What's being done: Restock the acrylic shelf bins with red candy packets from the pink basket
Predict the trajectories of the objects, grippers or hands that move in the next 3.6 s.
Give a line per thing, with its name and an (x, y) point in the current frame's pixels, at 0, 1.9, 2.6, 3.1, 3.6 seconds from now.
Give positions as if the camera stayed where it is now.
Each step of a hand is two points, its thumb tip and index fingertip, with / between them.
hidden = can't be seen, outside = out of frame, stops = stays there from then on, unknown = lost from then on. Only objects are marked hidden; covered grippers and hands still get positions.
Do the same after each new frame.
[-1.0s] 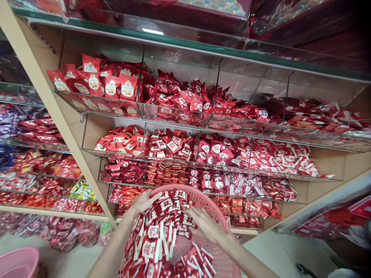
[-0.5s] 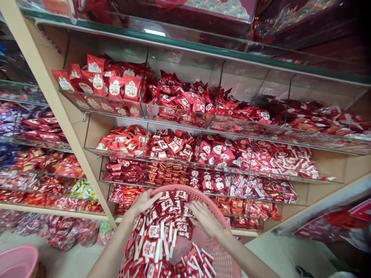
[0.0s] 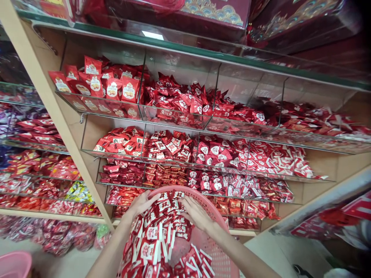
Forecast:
pink plastic basket of candy packets: (175, 244) (176, 269) outside outside outside
left hand: (158, 196)/(153, 199) (150, 203)/(154, 209) (151, 224)/(161, 228) (159, 240)/(165, 232) (179, 257)/(179, 245)
right hand: (184, 213)/(177, 203) outside/(219, 270) outside/(249, 277) (272, 265)/(267, 254) (270, 230)/(260, 226)

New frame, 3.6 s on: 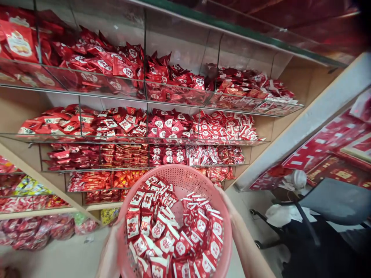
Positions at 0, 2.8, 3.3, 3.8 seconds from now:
pink plastic basket of candy packets: (174, 228) (175, 210) (176, 210) hidden
dark red candy packet with white label: hidden (186, 134) (189, 160) (177, 184)
left hand: (126, 221)/(131, 213) (153, 168)/(154, 178) (153, 167)/(156, 178) unknown
right hand: (210, 186)/(206, 185) (185, 135)/(187, 130) (187, 166)/(186, 156) (182, 189)/(176, 181)

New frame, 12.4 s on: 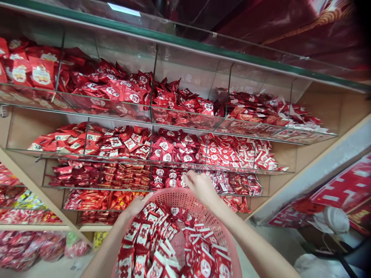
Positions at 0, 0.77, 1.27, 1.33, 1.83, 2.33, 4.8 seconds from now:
dark red candy packet with white label: hidden (200, 155) (181, 202) (180, 206) (176, 208) hidden hidden
right hand: (186, 175)/(188, 179) (202, 158)/(202, 161) (186, 200)/(188, 203) (186, 203)/(186, 206) (182, 205)/(181, 209) (179, 191)/(179, 196) (189, 195)/(189, 197)

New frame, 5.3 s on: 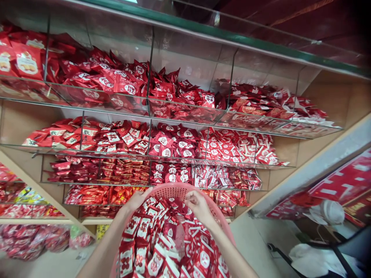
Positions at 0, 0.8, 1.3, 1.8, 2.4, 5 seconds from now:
right hand: (185, 202)/(187, 200) (175, 238)/(169, 228) (175, 232)/(173, 233) (174, 238)/(172, 232) (178, 223)/(180, 220) (186, 151)/(183, 150)

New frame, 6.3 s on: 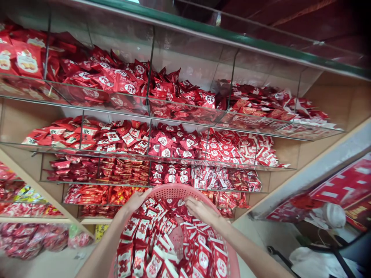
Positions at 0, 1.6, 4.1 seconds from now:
pink plastic basket of candy packets: hidden (173, 238) (173, 252)
right hand: (190, 207)/(184, 207) (184, 154)/(182, 140) (183, 227)/(179, 225)

